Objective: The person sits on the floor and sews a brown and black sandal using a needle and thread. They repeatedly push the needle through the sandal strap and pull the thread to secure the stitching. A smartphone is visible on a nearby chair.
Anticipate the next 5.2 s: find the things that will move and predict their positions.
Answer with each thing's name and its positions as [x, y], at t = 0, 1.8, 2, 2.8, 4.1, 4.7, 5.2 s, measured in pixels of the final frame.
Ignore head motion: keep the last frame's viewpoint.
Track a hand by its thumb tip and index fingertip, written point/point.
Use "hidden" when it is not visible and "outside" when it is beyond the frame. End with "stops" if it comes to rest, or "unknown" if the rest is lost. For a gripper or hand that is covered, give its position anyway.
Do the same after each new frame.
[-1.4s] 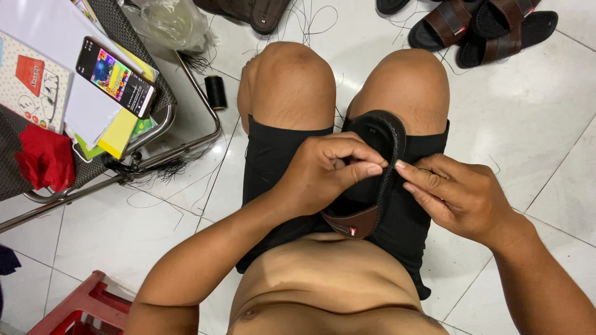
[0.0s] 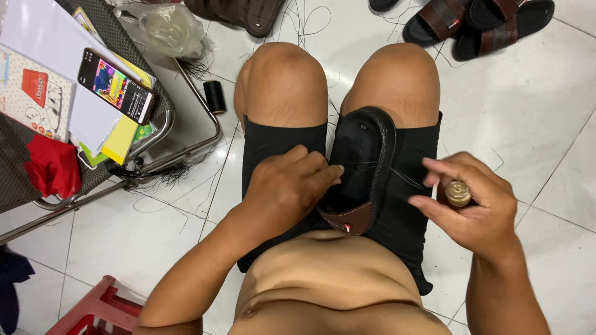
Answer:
wooden-handled sewing awl: [456, 193] hidden hidden [428, 177] [412, 167] [412, 162] [419, 163]
black sewing thread: [391, 169] [384, 167] [383, 168] [379, 168] [339, 170] [339, 170] [382, 165]
left hand: [335, 178]/[340, 172] [272, 155]/[271, 160] [266, 156]/[254, 131] [379, 176]/[354, 159] [370, 151]/[387, 121] [392, 148]/[397, 127] [373, 173]/[364, 187]

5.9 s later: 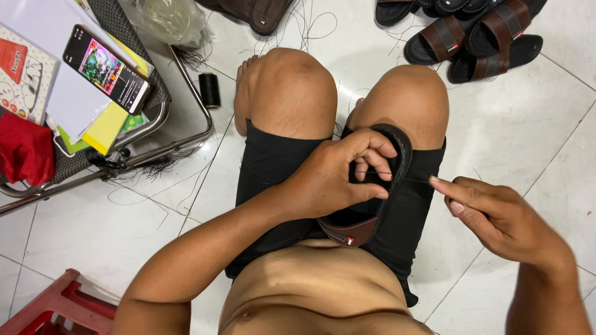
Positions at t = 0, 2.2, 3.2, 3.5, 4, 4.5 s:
wooden-handled sewing awl: [445, 187] [590, 160] [449, 209] [444, 186] [425, 179] [423, 176]
black sewing thread: [410, 181] [462, 167] [406, 198] [323, 168] [367, 175] [367, 175]
left hand: [389, 202]/[390, 161] [327, 174]/[323, 137] [398, 216]/[400, 198] [222, 163]/[223, 165] [369, 162]/[386, 129] [399, 159]/[408, 139]
right hand: [452, 210]/[432, 179] [550, 140]/[564, 135] [440, 220]/[413, 207] [449, 209]/[435, 176] [429, 199]/[410, 170] [442, 200]/[408, 173]

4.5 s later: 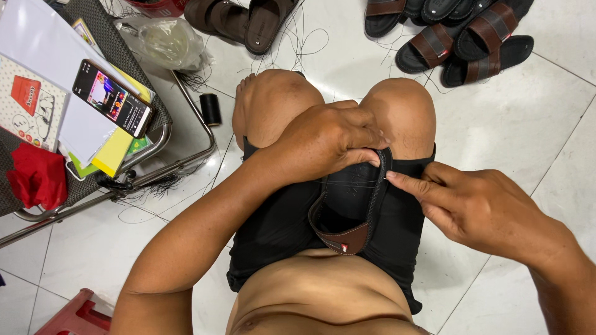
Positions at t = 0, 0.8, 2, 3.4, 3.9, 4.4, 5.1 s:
black sandal with brown strap: [352, 195] [362, 195] [363, 201] [361, 202] [353, 205] [353, 200] [355, 200]
wooden-handled sewing awl: [408, 182] [410, 183] [436, 199] [554, 170] [568, 160] [577, 153] [423, 189]
black sewing thread: [349, 184] [375, 183] [400, 189] [422, 178] [440, 179] [451, 166] [377, 182]
left hand: [380, 167]/[388, 148] [363, 195]/[357, 196] [385, 201]/[392, 151] [372, 195]/[367, 175] [352, 194]/[346, 196] [294, 179]/[289, 151] [373, 193]/[355, 178]
right hand: [428, 205]/[393, 180] [411, 202]/[397, 181] [455, 193]/[414, 201] [526, 184]/[533, 174] unknown

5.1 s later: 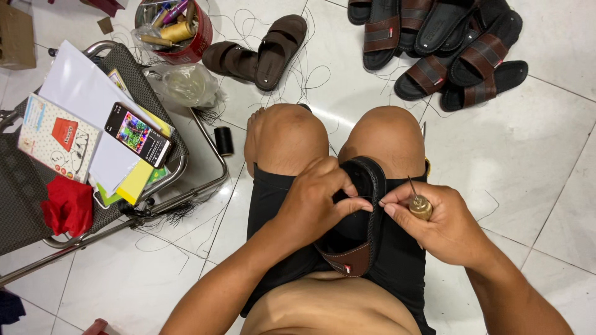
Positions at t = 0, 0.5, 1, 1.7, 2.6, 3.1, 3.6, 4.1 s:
black sandal with brown strap: [354, 217] [356, 219] [348, 244] [338, 255] [351, 235] [361, 231] [373, 226] [371, 227]
wooden-handled sewing awl: [419, 205] [399, 180] [399, 256] [460, 292] [425, 249] [426, 242] [432, 241] [429, 252]
black sewing thread: [376, 200] [363, 219] [339, 228] [298, 244] [351, 234] [351, 234] [390, 238] [396, 245]
left hand: [371, 210]/[353, 196] [371, 276]/[368, 218] [346, 280]/[360, 254] [257, 272]/[264, 273] [395, 233]/[411, 212] [411, 232]/[419, 208] [388, 262]/[379, 255] [391, 252]/[393, 235]
right hand: [391, 213]/[385, 212] [365, 185]/[388, 165] [371, 251]/[372, 220] [467, 307]/[453, 256] [438, 267]/[407, 239] [426, 248]/[413, 238] [425, 247]/[424, 233] [424, 256]/[415, 241]

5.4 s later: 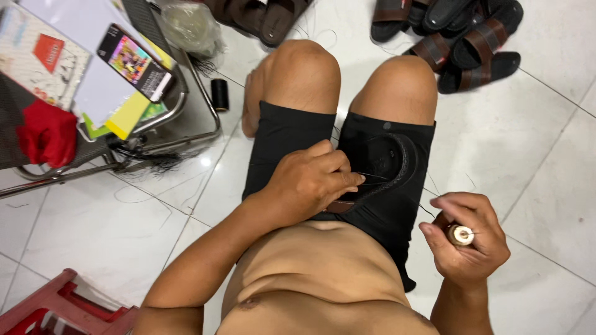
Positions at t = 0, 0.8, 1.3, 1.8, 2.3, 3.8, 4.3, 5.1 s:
black sandal with brown strap: [371, 174] [343, 181] [328, 184] [371, 171] [380, 174] [371, 174] [373, 175] [392, 170]
wooden-handled sewing awl: [461, 235] hidden hidden hidden [432, 221] [436, 197] stops
black sewing thread: [396, 182] hidden hidden hidden [393, 195] [367, 162] [367, 162] [404, 182]
left hand: [360, 187]/[364, 183] [399, 189]/[407, 169] [313, 136]/[312, 138] [370, 216]/[358, 207] [382, 200]/[386, 182] [414, 173]/[431, 155] [413, 181]/[424, 155] [394, 200]/[394, 175]
right hand: [423, 223]/[440, 210] [373, 152]/[378, 139] [230, 147]/[241, 120] unknown

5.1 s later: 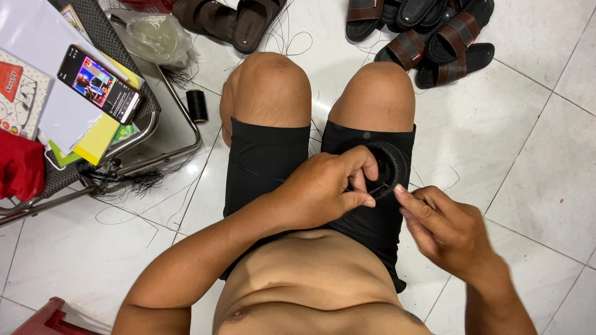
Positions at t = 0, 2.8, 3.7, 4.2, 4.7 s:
black sandal with brown strap: [368, 177] [351, 185] [359, 177] [369, 195] [356, 189]
wooden-handled sewing awl: [413, 200] hidden [414, 205] [424, 235] [398, 232]
black sewing thread: [380, 191] hidden [377, 190] [385, 219] [361, 215]
left hand: [373, 207]/[371, 183] [274, 167]/[269, 139] [370, 196]/[363, 182] [372, 222]/[361, 220] [356, 214]/[341, 201]

